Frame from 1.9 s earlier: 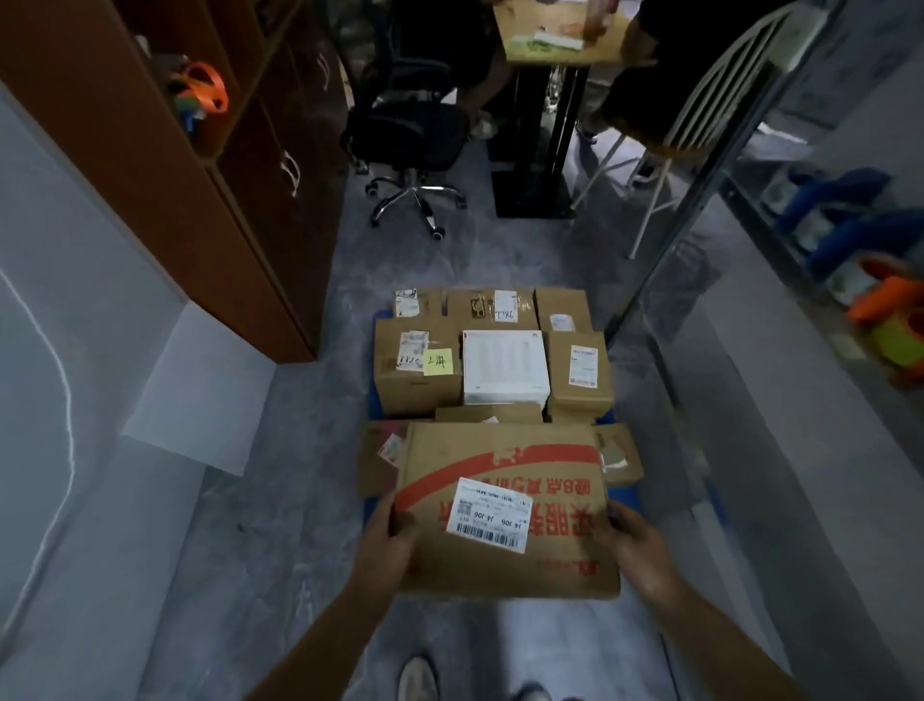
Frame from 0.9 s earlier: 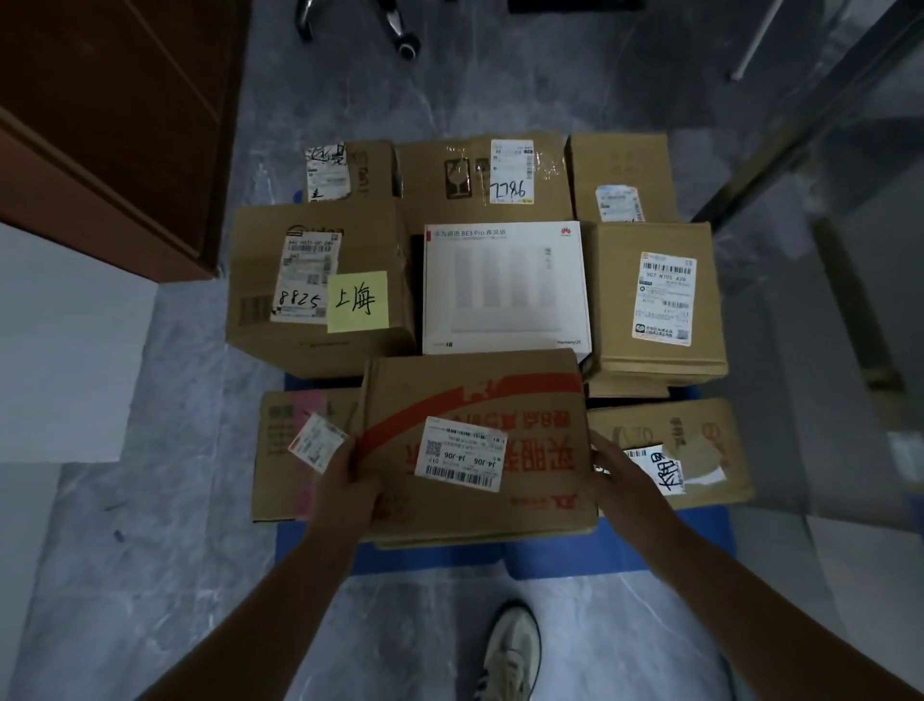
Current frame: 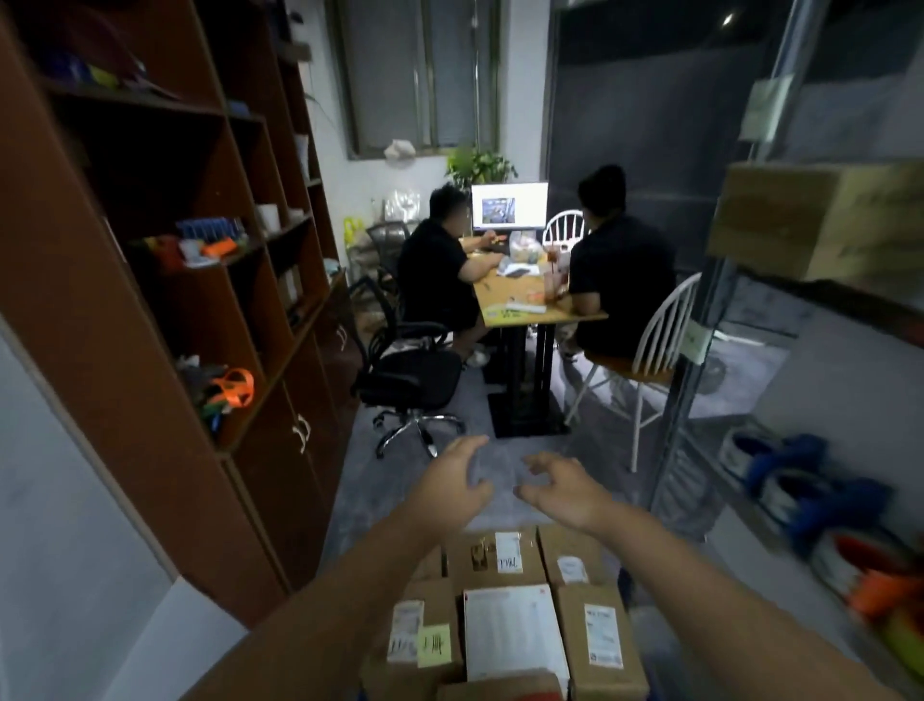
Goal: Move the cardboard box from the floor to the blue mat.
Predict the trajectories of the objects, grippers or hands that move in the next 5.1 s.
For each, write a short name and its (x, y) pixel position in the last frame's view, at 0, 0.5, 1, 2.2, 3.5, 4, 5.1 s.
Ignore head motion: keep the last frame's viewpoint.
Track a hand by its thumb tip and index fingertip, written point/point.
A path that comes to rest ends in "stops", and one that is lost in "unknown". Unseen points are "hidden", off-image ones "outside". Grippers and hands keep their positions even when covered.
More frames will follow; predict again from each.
left hand: (489, 481)/(484, 437) (507, 478)/(521, 421) outside unknown
right hand: (516, 488)/(523, 458) (568, 519)/(596, 488) unknown

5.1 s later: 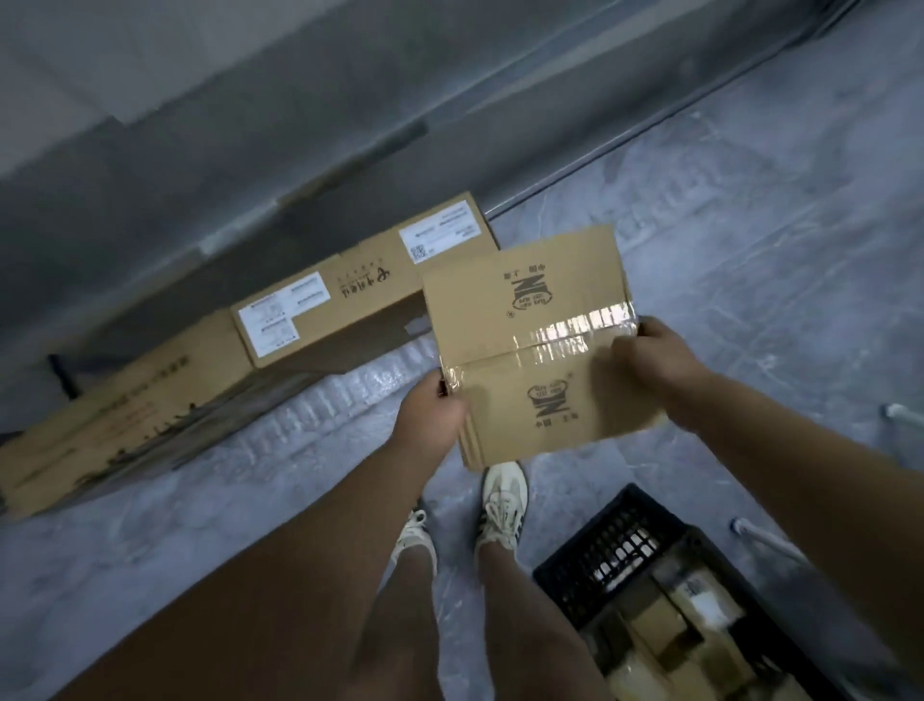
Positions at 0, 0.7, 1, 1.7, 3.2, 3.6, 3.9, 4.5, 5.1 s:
small square taped box with black logos: (537, 344) hidden hidden hidden hidden hidden outside outside outside

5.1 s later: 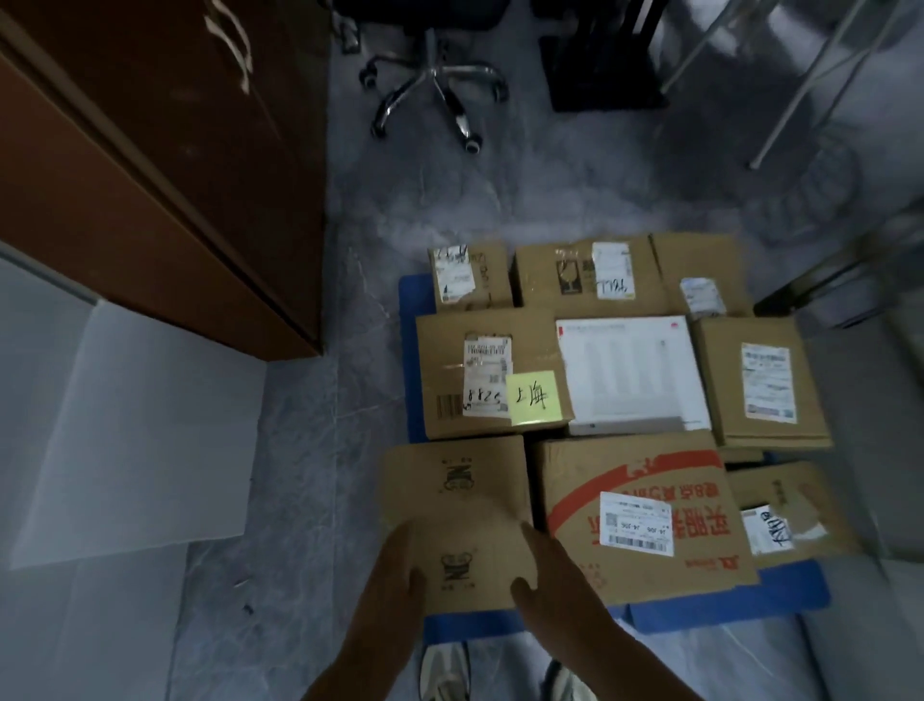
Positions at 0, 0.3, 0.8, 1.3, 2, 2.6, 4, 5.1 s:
small square taped box with black logos: (456, 520) (489, 700) hidden hidden hidden hidden hidden hidden
left hand: (416, 562)/(413, 515) (621, 477)/(595, 372) unknown
right hand: (513, 572)/(519, 511) (769, 520)/(785, 405) unknown

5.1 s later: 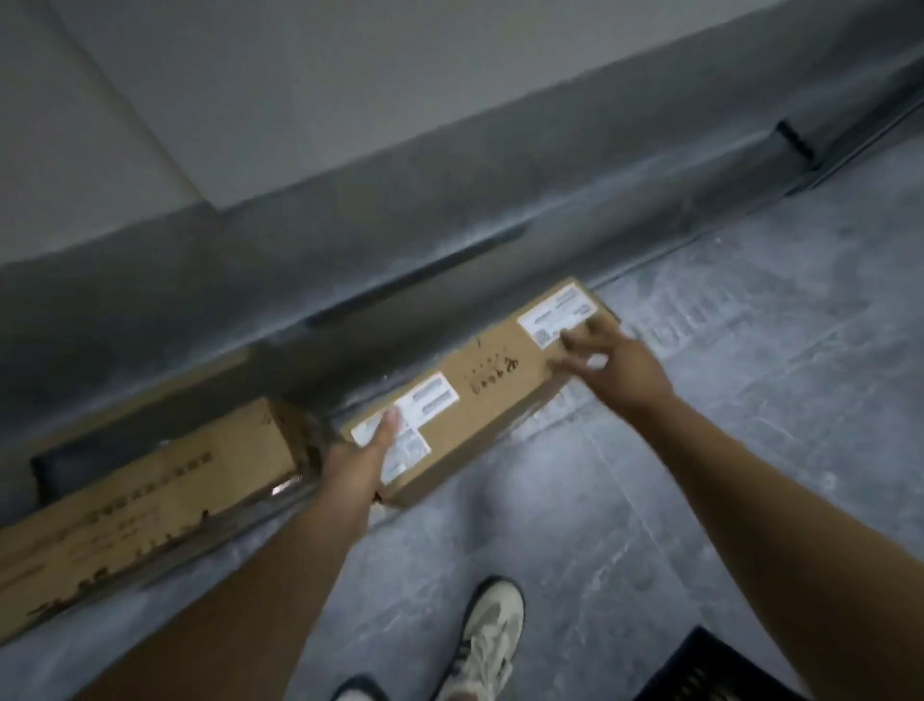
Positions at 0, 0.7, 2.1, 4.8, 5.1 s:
left hand: (400, 403)/(390, 429) (368, 469)/(370, 470) unknown
right hand: (550, 354)/(565, 330) (653, 290)/(642, 291) unknown

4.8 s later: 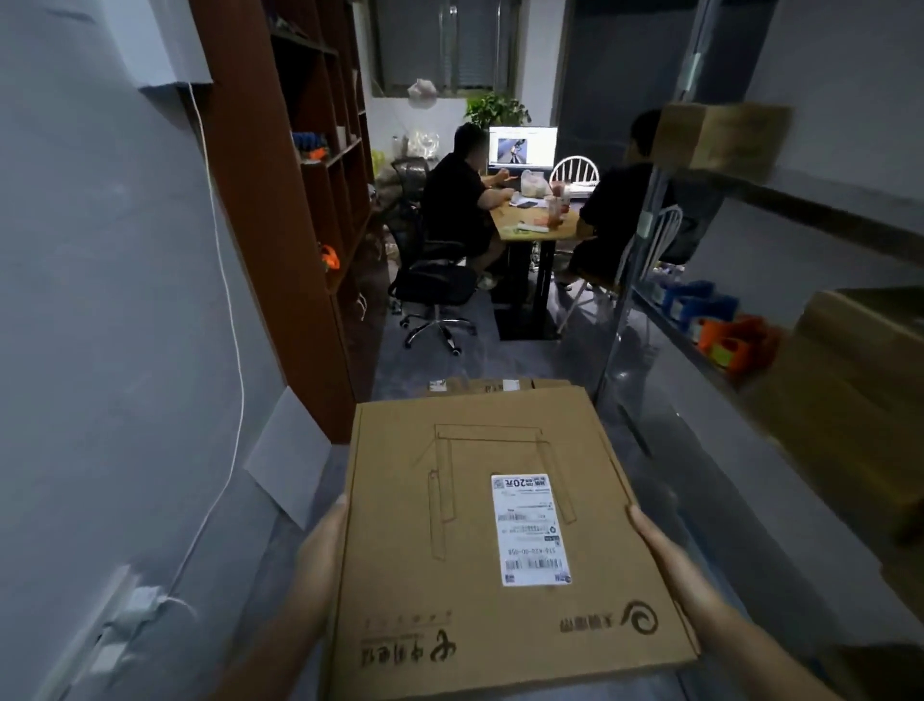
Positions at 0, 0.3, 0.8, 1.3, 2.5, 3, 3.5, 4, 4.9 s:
flat cardboard box with router drawing: hidden hidden hidden (553, 373) (530, 392) (530, 392) (530, 392) hidden hidden

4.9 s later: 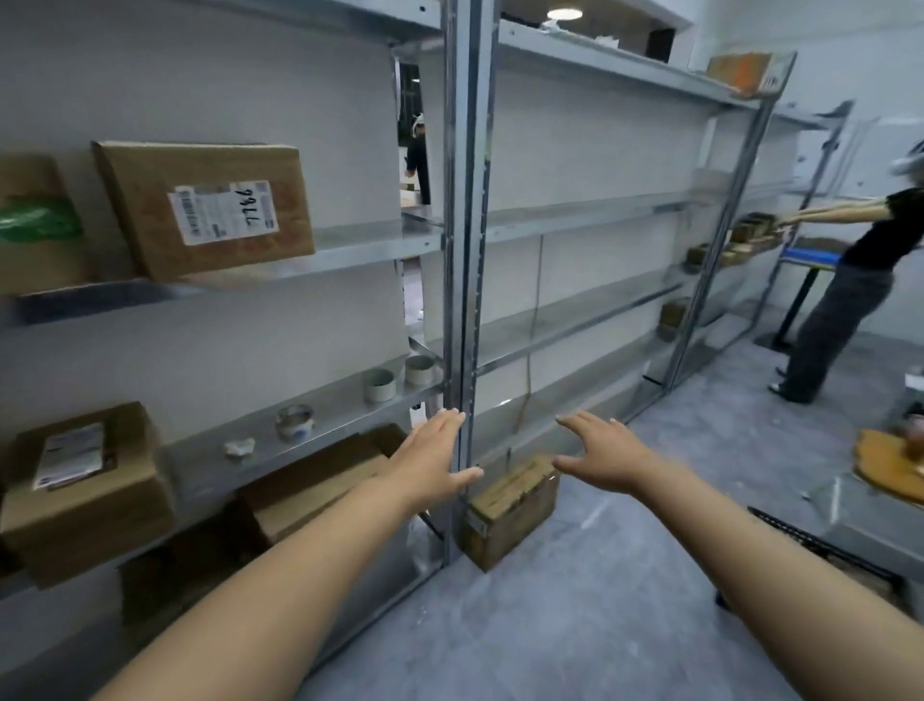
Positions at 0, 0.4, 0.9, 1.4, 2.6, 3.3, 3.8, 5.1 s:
long cardboard box with yellow fragile sticker: (511, 510) (511, 510) (511, 510) (511, 510) (517, 489) (571, 357) (599, 240) (530, 272)
left hand: (486, 469)/(463, 405) (512, 411)/(498, 376) (533, 384)/(519, 362) (538, 412)/(524, 410) (487, 506)/(488, 505) (535, 339)/(520, 333) (556, 210)/(558, 194) (569, 264)/(541, 226)
right hand: (552, 455)/(557, 411) (548, 403)/(556, 380) (572, 382)/(573, 371) (581, 408)/(576, 402) (566, 436)/(565, 449) (668, 310)/(659, 314) (716, 199)/(709, 199) (611, 203)/(596, 176)

